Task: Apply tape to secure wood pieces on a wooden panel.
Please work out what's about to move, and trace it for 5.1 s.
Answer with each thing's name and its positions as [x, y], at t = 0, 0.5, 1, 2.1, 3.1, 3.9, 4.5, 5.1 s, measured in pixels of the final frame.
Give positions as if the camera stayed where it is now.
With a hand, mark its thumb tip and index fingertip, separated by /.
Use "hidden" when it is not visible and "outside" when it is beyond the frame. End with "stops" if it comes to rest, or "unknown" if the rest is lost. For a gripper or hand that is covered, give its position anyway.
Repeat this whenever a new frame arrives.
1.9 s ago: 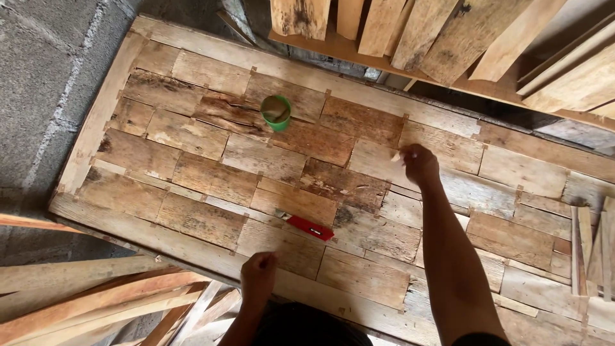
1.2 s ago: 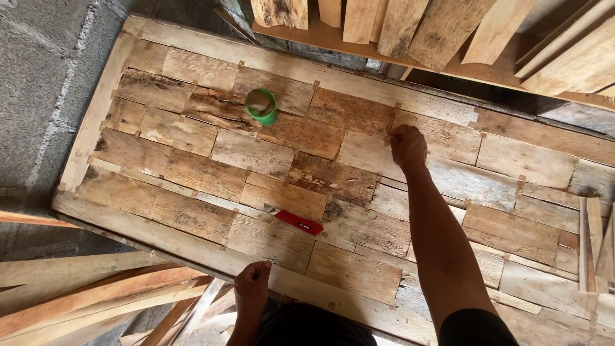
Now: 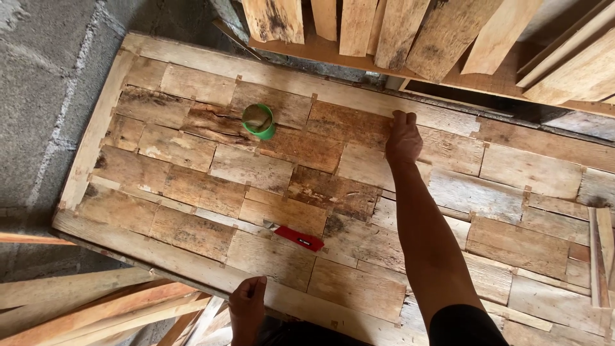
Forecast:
short strip of brown tape: hidden hidden hidden [283, 276] [260, 153] [264, 125] stops
left hand: [264, 278]/[264, 282] [265, 274]/[263, 274] [268, 274]/[267, 275] [280, 279]/[273, 259] [252, 158]/[248, 143] [259, 118]/[240, 123] [251, 115]/[239, 121] [255, 116]/[244, 125]
right hand: [394, 123]/[398, 114] [393, 121]/[402, 111] [392, 116]/[408, 115] [399, 161]/[390, 154] [270, 159]/[271, 159] [266, 121]/[277, 117] [267, 121]/[279, 114] [272, 125]/[285, 118]

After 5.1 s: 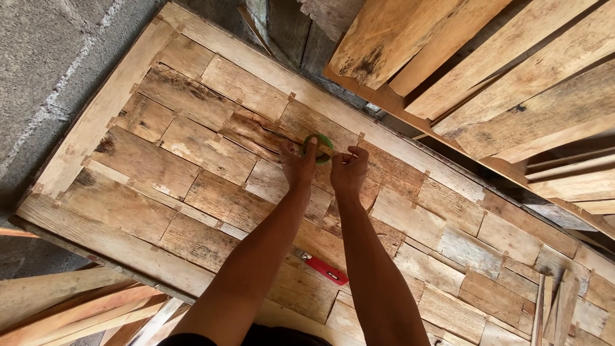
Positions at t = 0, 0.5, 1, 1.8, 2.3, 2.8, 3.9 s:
short strip of brown tape: [325, 152] [323, 151] [324, 153] [315, 157] [316, 157] [315, 159] [400, 247]
left hand: [315, 138]/[288, 140] [315, 147]/[311, 141] [315, 152]/[310, 142] [311, 154]/[302, 156] [309, 161]/[298, 160] [308, 163]/[298, 162] [352, 274]/[345, 268]
right hand: [336, 154]/[349, 150] [334, 151]/[344, 139] [331, 153]/[341, 142] [319, 150]/[338, 141] [327, 145]/[342, 141] [325, 146]/[345, 138] [410, 253]/[409, 249]

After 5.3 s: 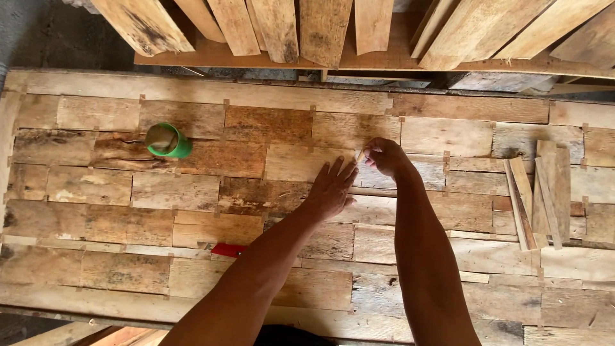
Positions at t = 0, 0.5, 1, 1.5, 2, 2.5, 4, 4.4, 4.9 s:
left hand: [355, 202]/[357, 167] [352, 201]/[356, 162] [358, 198]/[351, 159] [356, 202]/[353, 153] stops
right hand: [365, 152]/[364, 153] [367, 150]/[364, 152] [357, 146]/[360, 147] [356, 149]/[358, 148] [359, 145]/[361, 141] [352, 149]/[362, 143] [348, 147]/[364, 147] stops

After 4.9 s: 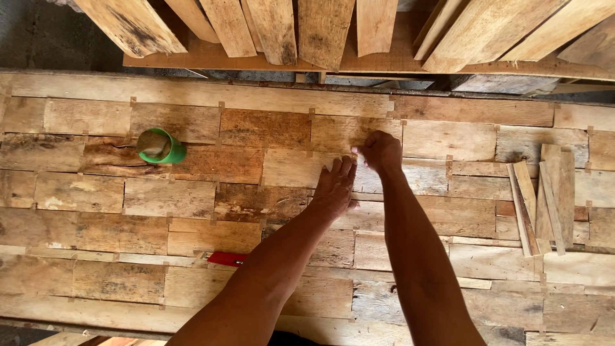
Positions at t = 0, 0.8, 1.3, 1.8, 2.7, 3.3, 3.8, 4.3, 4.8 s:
green plastic cup: [160, 147] [160, 147] [160, 147] [160, 147] [160, 147] [160, 147] [160, 147] [160, 147] [183, 148]
short strip of brown tape: [354, 156] [357, 159] [359, 158] [356, 159] [354, 161] [352, 176] stops
left hand: [356, 212]/[351, 157] [359, 206]/[350, 163] [347, 204]/[352, 163] [348, 203]/[349, 165] [345, 207]/[347, 167] [295, 290]/[285, 258] [192, 315]/[155, 300] [182, 343]/[155, 319] outside/[139, 324]
right hand: [351, 148]/[366, 151] [355, 162]/[371, 150] [357, 166]/[374, 143] [352, 159]/[370, 152] [357, 173]/[361, 151] [343, 235]/[356, 212] [263, 271]/[277, 248] [170, 193]/[158, 145] [178, 172]/[180, 119]

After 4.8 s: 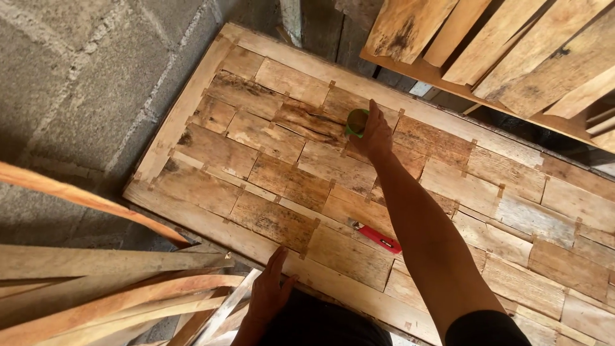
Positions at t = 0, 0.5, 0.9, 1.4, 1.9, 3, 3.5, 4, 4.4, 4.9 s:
green plastic cup: [358, 123] [362, 128] [444, 163] [538, 220] [512, 205] [472, 181] [471, 175] stops
red utility knife: [376, 236] [376, 236] [376, 236] [376, 236] [376, 236] [376, 236] [372, 231] [371, 238] [397, 305] [401, 317]
left hand: [295, 277]/[283, 249] [297, 274]/[285, 244] [323, 277]/[318, 255] [336, 292]/[333, 271] [355, 304]/[351, 284] [360, 312]/[353, 290] [361, 306]/[358, 279] [344, 309]/[333, 275] [298, 269]/[278, 241] [272, 220]/[238, 208]
right hand: [348, 139]/[375, 100] [352, 143]/[377, 106] [430, 172]/[472, 141] [524, 224]/[583, 209] [504, 214]/[555, 194] [464, 199]/[509, 166] [379, 242]/[383, 224] [377, 252]/[382, 242] [393, 317]/[402, 308] [395, 332]/[406, 325]

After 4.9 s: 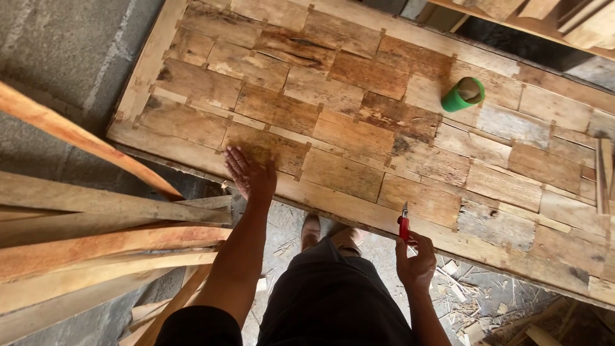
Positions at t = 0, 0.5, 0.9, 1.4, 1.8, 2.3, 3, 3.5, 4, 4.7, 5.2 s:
red utility knife: [404, 226] [439, 238] [526, 245] [581, 261] [584, 276] outside outside outside outside outside outside
left hand: [272, 153]/[235, 144] [318, 200]/[297, 175] [391, 222]/[375, 197] [475, 238]/[463, 207] [492, 236]/[479, 208] [610, 210]/[601, 189] outside outside outside outside outside
right hand: [399, 240]/[409, 232] [437, 245]/[437, 235] [510, 240]/[505, 240] [565, 253]/[562, 256] [577, 272]/[572, 267] outside outside outside outside outside outside

